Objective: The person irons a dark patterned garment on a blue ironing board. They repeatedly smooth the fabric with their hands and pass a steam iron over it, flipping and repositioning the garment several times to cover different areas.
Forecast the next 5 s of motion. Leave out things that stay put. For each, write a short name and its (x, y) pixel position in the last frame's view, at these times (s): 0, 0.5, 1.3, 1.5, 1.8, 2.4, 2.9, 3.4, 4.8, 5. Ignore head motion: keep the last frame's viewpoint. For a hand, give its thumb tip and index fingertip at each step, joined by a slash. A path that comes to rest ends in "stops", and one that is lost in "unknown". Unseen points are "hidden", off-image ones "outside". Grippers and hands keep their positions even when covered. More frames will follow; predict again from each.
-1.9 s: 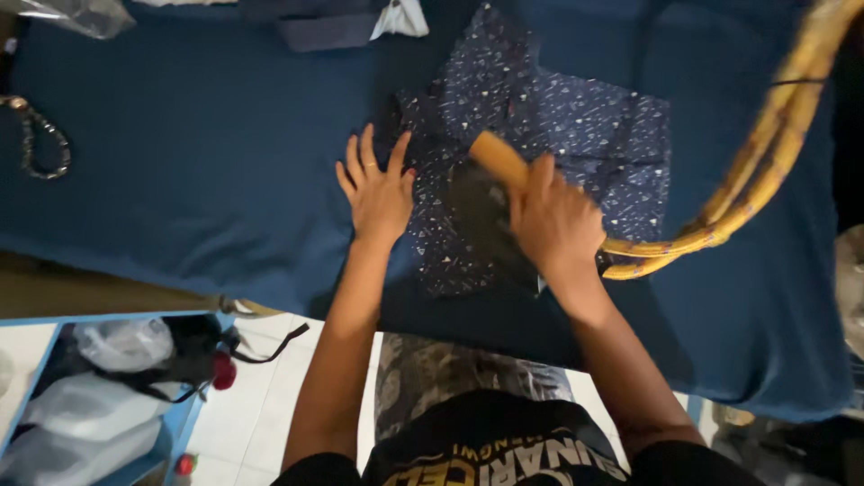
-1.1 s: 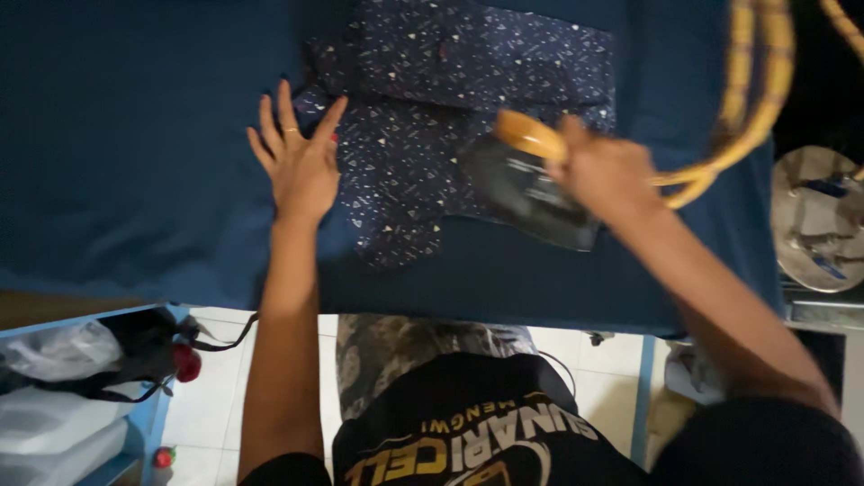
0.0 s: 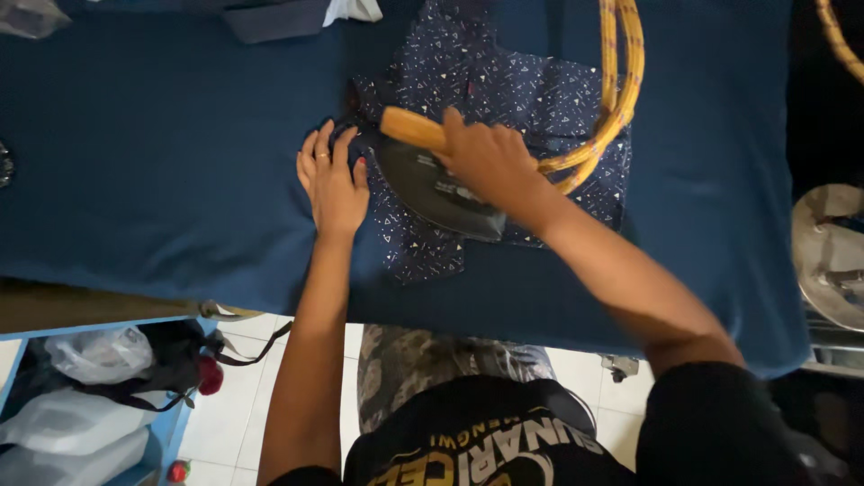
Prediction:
steam iron with wooden handle and yellow hose: (439, 178) (581, 214) (514, 197) (468, 186) (468, 186) (621, 240) (625, 237) (628, 235) (562, 96) (539, 108)
left hand: (361, 161)/(351, 128) (359, 167)/(350, 131) (370, 166)/(356, 129) (361, 161)/(351, 124) (376, 169)/(379, 143) (376, 170)/(381, 144) (570, 151)/(596, 137) (588, 142)/(601, 139) (384, 108)/(382, 82) (371, 100)/(370, 70)
right hand: (437, 152)/(457, 128) (596, 197)/(620, 175) (535, 172)/(543, 160) (485, 151)/(489, 144) (487, 153)/(491, 147) (638, 241)/(641, 211) (643, 241)/(647, 208) (646, 228)/(663, 209) (558, 66)/(591, 62) (534, 89)/(566, 73)

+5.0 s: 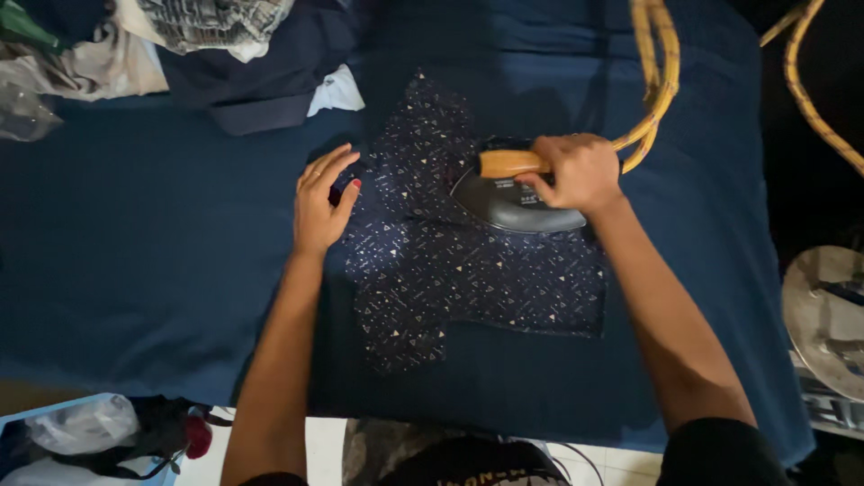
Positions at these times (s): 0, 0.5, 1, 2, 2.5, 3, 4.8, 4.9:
steam iron with wooden handle and yellow hose: (520, 188) (426, 169) (499, 178) (440, 175) (556, 182) (559, 213) (672, 208) (672, 208)
left hand: (356, 182)/(355, 155) (353, 182)/(351, 151) (360, 188)/(360, 164) (352, 185)/(360, 168) (344, 184)/(354, 169) (345, 183)/(358, 170) (415, 165)/(409, 157) (403, 164)/(395, 158)
right hand: (514, 171)/(545, 155) (412, 140)/(449, 127) (485, 147)/(518, 125) (428, 152)/(465, 131) (537, 154)/(571, 133) (544, 194)/(575, 163) (589, 208)/(592, 194) (591, 215)/(589, 198)

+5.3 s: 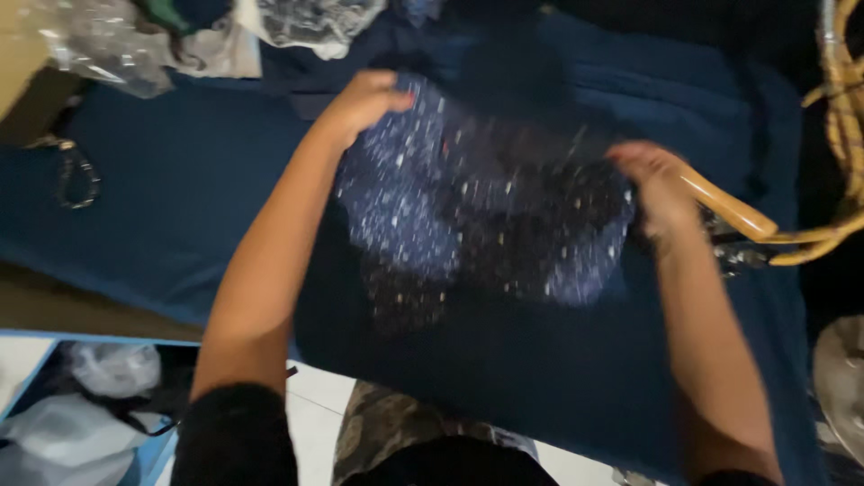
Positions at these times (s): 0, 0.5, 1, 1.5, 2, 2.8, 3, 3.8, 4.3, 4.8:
steam iron with wooden handle and yellow hose: (705, 219) (705, 219) (705, 219) (705, 219) (673, 226) (562, 203) (553, 197) (490, 161) (481, 134) (473, 161)
small navy patterned shirt: (475, 203) (523, 95) (484, 188) (480, 224) stops
right hand: (618, 160)/(611, 149) (659, 182)/(668, 166) (581, 301)/(569, 291) (589, 342)/(583, 324) (675, 200)/(709, 190) (565, 178)/(591, 181) (552, 177)/(578, 175) (504, 125)/(529, 131) (494, 97)/(517, 100) (484, 139)/(508, 134)

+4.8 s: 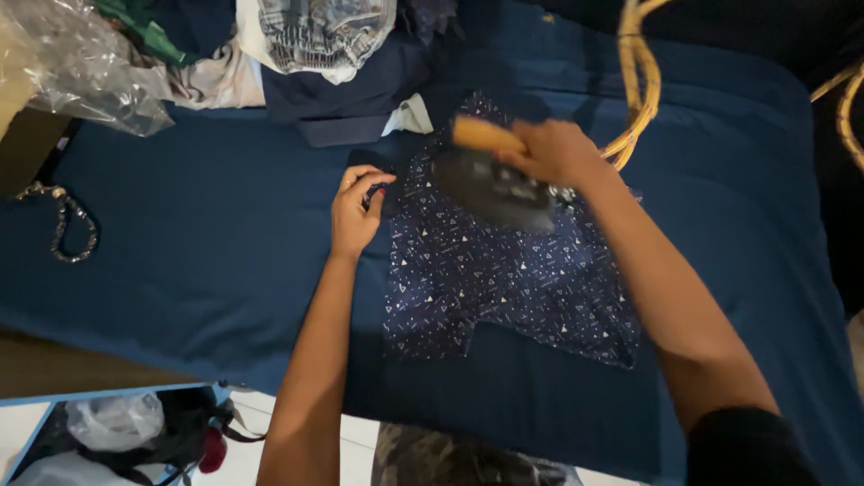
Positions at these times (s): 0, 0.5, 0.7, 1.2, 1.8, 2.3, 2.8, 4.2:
steam iron with wooden handle and yellow hose: (497, 178) (460, 168) (492, 198) (621, 213) (594, 309) (514, 261) (481, 271) (509, 293)
left hand: (381, 192)/(391, 176) (376, 190)/(391, 182) (369, 196)/(392, 189) (369, 194)/(391, 194) (360, 196)/(344, 183) (398, 285)/(383, 245) (390, 281)/(384, 269) (407, 290)/(404, 248)
right hand: (499, 153)/(521, 145) (447, 130)/(480, 127) (480, 166)/(513, 155) (625, 170)/(661, 175) (600, 286)/(640, 279) (515, 232)/(549, 219) (479, 252)/(502, 227) (508, 270)/(547, 247)

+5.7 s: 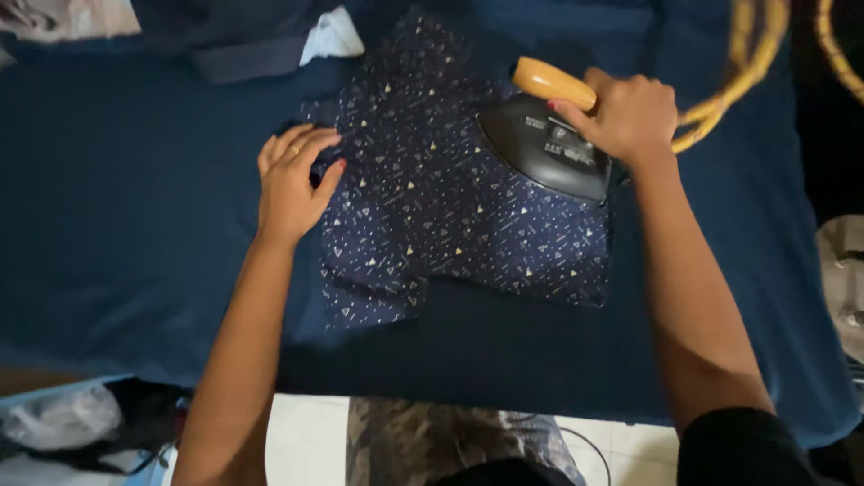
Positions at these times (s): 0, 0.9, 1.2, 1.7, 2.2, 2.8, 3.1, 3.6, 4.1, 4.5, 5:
steam iron with wooden handle and yellow hose: (553, 138) (486, 118) (464, 95) (426, 108) (418, 123) (431, 165) (423, 173) (402, 151) (433, 204) (401, 195) (512, 241)
left hand: (342, 165)/(337, 143) (341, 171)/(337, 146) (341, 170)/(337, 146) (347, 175)/(342, 147) (303, 137)/(291, 140) (306, 141)/(292, 141) (300, 127)/(287, 129) (310, 158)/(303, 177) (334, 216)/(322, 221) (322, 216)/(314, 218) (339, 230)/(314, 224)
right hand: (558, 102)/(599, 92) (483, 80)/(523, 68) (454, 41)/(498, 44) (412, 64)/(458, 58) (403, 90)/(443, 73) (422, 135)/(457, 112) (416, 150)/(445, 120) (381, 114)/(420, 94) (420, 183)/(441, 150) (383, 169)/(421, 142) (515, 217)/(545, 189)

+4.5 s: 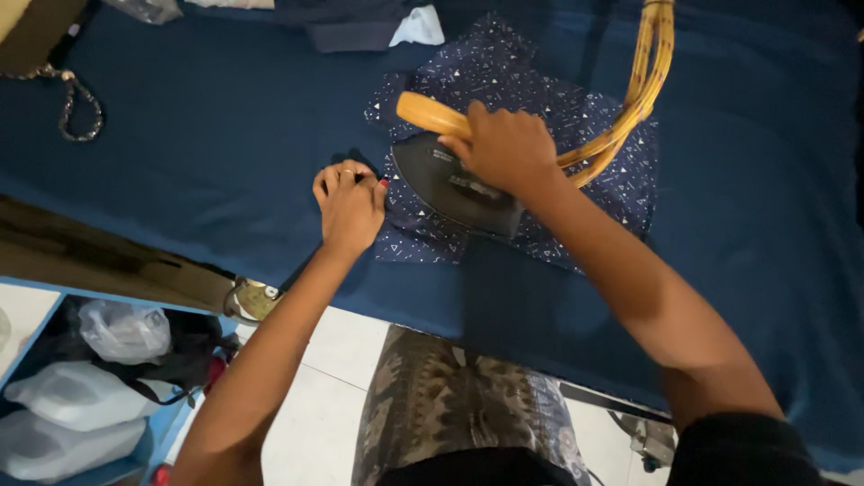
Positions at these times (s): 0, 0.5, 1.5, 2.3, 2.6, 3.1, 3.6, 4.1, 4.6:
steam iron with wooden handle and yellow hose: (456, 173) (552, 231) (651, 151) (583, 133) (562, 134) (544, 116) (520, 118) (496, 97) (484, 169)
left hand: (383, 186)/(375, 188) (396, 200)/(375, 193) (480, 166)/(472, 122) (474, 166)/(465, 123) (476, 168)/(465, 123) (475, 157)/(451, 108) (406, 130)/(395, 98) (387, 118)/(369, 86) (388, 114)/(376, 91)
right hand: (446, 146)/(482, 129) (558, 206)/(591, 187) (662, 115)/(705, 114) (585, 112)/(620, 98) (565, 99)/(603, 93) (544, 72)/(581, 74) (518, 79)/(558, 72) (494, 49)/(531, 47) (486, 149)/(514, 129)

